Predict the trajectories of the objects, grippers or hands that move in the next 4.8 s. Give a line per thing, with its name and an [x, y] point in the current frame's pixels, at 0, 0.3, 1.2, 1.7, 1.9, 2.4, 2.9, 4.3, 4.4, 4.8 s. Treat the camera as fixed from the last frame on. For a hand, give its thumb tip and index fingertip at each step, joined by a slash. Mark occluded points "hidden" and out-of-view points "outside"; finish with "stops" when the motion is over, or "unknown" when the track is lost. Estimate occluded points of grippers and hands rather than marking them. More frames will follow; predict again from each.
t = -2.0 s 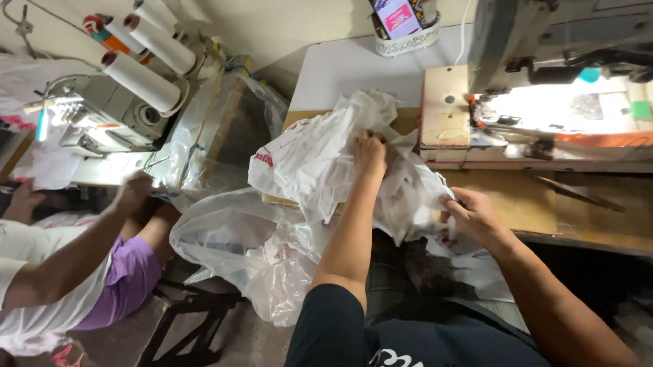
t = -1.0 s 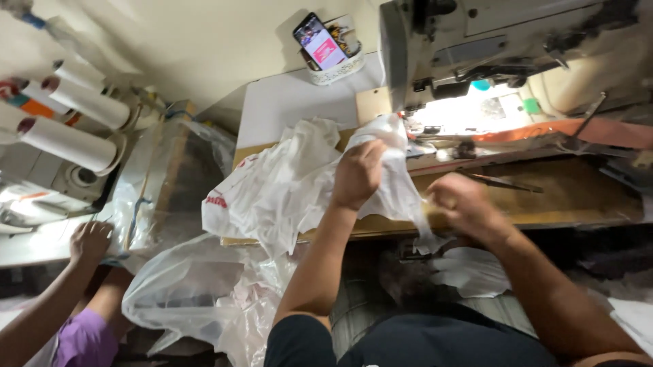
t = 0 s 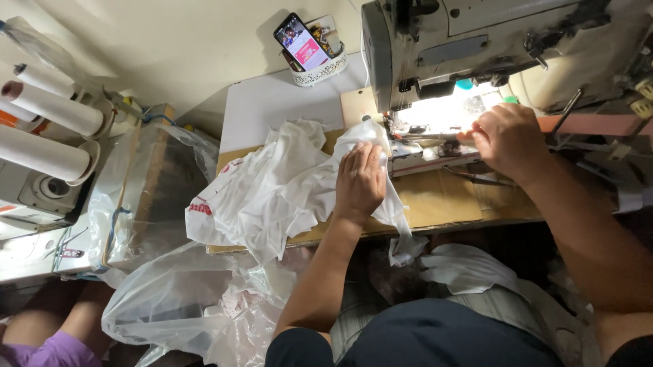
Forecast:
white cat-print garment piece: [382, 183] [382, 184] [372, 182] [375, 186] [376, 187] [378, 189] [392, 211] [385, 165] [386, 162] [379, 166]
metal tweezers: [480, 178] [480, 178] [418, 162] [396, 150] [392, 146] [468, 178] [508, 184] stops
orange binding strip: [556, 124] [552, 124] [510, 132] stops
left hand: [380, 167]/[379, 146] [382, 165]/[380, 145] [384, 164]/[379, 142] [385, 165]/[380, 143] [385, 165]/[381, 143] [387, 159]/[385, 137] [393, 169]/[388, 146] [356, 132]/[343, 106] [362, 153]/[340, 123] [372, 249]/[384, 243]
right hand: [476, 130]/[486, 136] [459, 130]/[463, 125] [428, 173]/[422, 149] [422, 163]/[412, 146] [420, 163]/[407, 145] [471, 184]/[475, 175] [426, 217]/[424, 221] [405, 175]/[402, 180] [406, 173]/[402, 177] [418, 174]/[409, 175]

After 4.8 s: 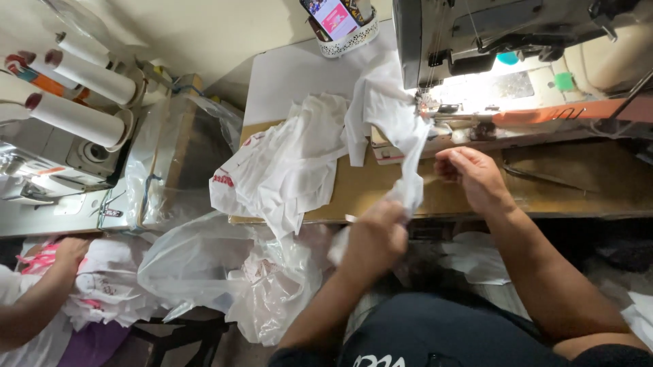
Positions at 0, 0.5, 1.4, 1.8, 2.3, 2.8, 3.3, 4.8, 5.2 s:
white cat-print garment piece: [406, 143] [422, 157] [428, 169] [427, 169] [401, 165] [378, 114] [378, 95] [338, 114] [402, 209]
left hand: [391, 230]/[405, 225] [425, 203]/[436, 194] [426, 221]/[443, 213] [418, 221]/[433, 212] [380, 158]/[394, 158] [418, 136]/[408, 130] [397, 94]/[401, 77] [350, 141]/[355, 132] [325, 249]/[324, 245]
right hand: [449, 153]/[439, 154] [452, 208]/[446, 201] [467, 196]/[467, 199] [452, 159]/[450, 153] [444, 167]/[439, 175] [438, 166]/[435, 167] [427, 139]/[420, 127] [452, 179]/[441, 171] [437, 210]/[431, 198]

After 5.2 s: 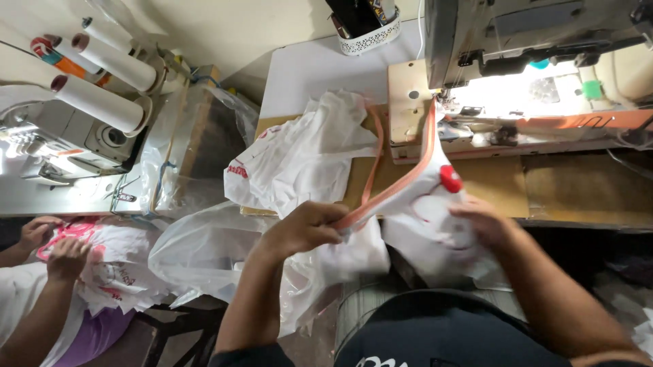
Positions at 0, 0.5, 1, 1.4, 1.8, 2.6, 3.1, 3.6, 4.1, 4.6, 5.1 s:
white cat-print garment piece: [418, 209] [324, 176] [351, 161] [411, 157] [442, 165] [431, 137] [431, 142] [425, 153] [414, 131] [384, 111] [393, 94]
left hand: [342, 243]/[341, 239] [372, 214]/[380, 214] [400, 172]/[397, 167] [426, 144]/[430, 124] [451, 134]/[436, 122] [431, 134]/[420, 109] [424, 113]/[418, 85] [413, 203]/[411, 191] [397, 125]/[401, 127] [325, 105]/[331, 83] [321, 137]/[322, 133]
right hand: [452, 212]/[446, 200] [361, 168]/[341, 147] [392, 197]/[393, 193] [465, 193]/[463, 197] [496, 179]/[494, 185] [458, 180]/[459, 185] [456, 173]/[451, 171] [455, 180]/[462, 164] [456, 142]/[447, 131] [377, 196]/[373, 179] [351, 171]/[356, 133]

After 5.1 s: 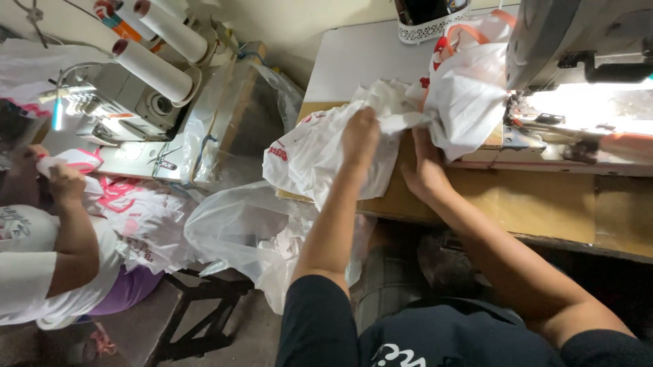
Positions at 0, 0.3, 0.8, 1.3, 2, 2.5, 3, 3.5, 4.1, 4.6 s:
white cat-print garment piece: [367, 127] [358, 155] [400, 155] [463, 253] [468, 185] [486, 188] [482, 158] [494, 155] [502, 175] [509, 188]
left hand: [372, 123]/[373, 119] [374, 178]/[390, 155] [422, 186]/[403, 192] [462, 189]/[422, 208] [479, 149]/[509, 135] [517, 152]/[515, 119] [454, 187]/[459, 173] [462, 99]/[462, 76] [480, 205]/[489, 209] [474, 218]/[491, 211]
right hand: [401, 163]/[414, 123] [395, 186]/[411, 113] [426, 226]/[388, 176] [526, 249]/[504, 220] [516, 204]/[514, 212] [547, 219]/[545, 230] [530, 205]/[525, 214] [522, 193]/[525, 211] [537, 231]/[525, 219] [532, 163]/[531, 160]

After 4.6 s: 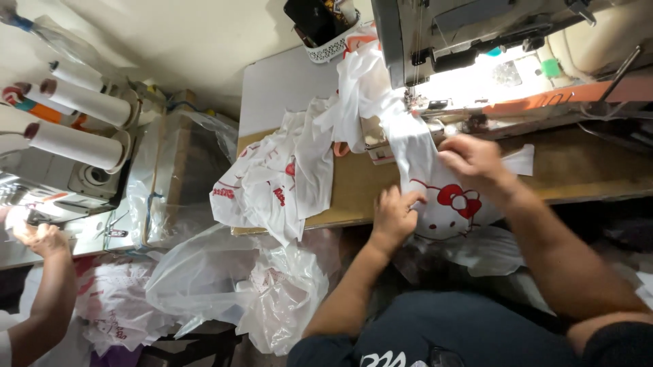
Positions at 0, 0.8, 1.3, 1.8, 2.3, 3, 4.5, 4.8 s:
white cat-print garment piece: [428, 178] [372, 127] [356, 96] [330, 95] [398, 177] [315, 167] [392, 164] [393, 159]
left hand: [411, 213]/[423, 203] [373, 102]/[368, 92] [390, 112]/[393, 95] [360, 84]/[364, 68] [387, 180]/[395, 152] [328, 229]/[327, 201] [428, 183]/[425, 157] [407, 151]/[397, 122]
right hand: [438, 153]/[437, 149] [432, 154]/[429, 163] [425, 147]/[421, 128] [418, 149]/[412, 129] [434, 211]/[425, 197] [369, 204]/[368, 193] [468, 181]/[460, 188] [451, 199]/[444, 195]

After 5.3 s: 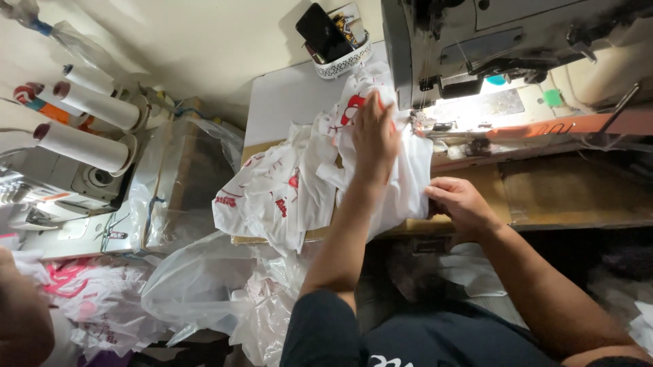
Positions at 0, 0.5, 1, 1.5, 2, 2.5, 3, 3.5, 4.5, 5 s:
white cat-print garment piece: [388, 158] [399, 175] [396, 180] [380, 158] [357, 126] [353, 115] [343, 128] stops
white cat-print garment piece: hidden hidden hidden hidden hidden [297, 169] [345, 217] [315, 230] [332, 229] [377, 188]
left hand: [391, 124]/[391, 105] [398, 234]/[406, 227] [377, 231]/[391, 223] [364, 154]/[372, 156] [348, 132]/[352, 104] [317, 187]/[306, 168] [392, 268]/[400, 238] [240, 188]/[230, 179] [335, 233]/[341, 229] [373, 146]/[378, 127]
right hand: [425, 188]/[420, 191] [432, 172]/[429, 168] [442, 216]/[436, 191] [434, 167]/[422, 155] [376, 204]/[369, 188] [329, 161]/[339, 129] [351, 206]/[353, 163] [420, 241]/[394, 218] [407, 256]/[393, 247] [417, 205]/[410, 189]

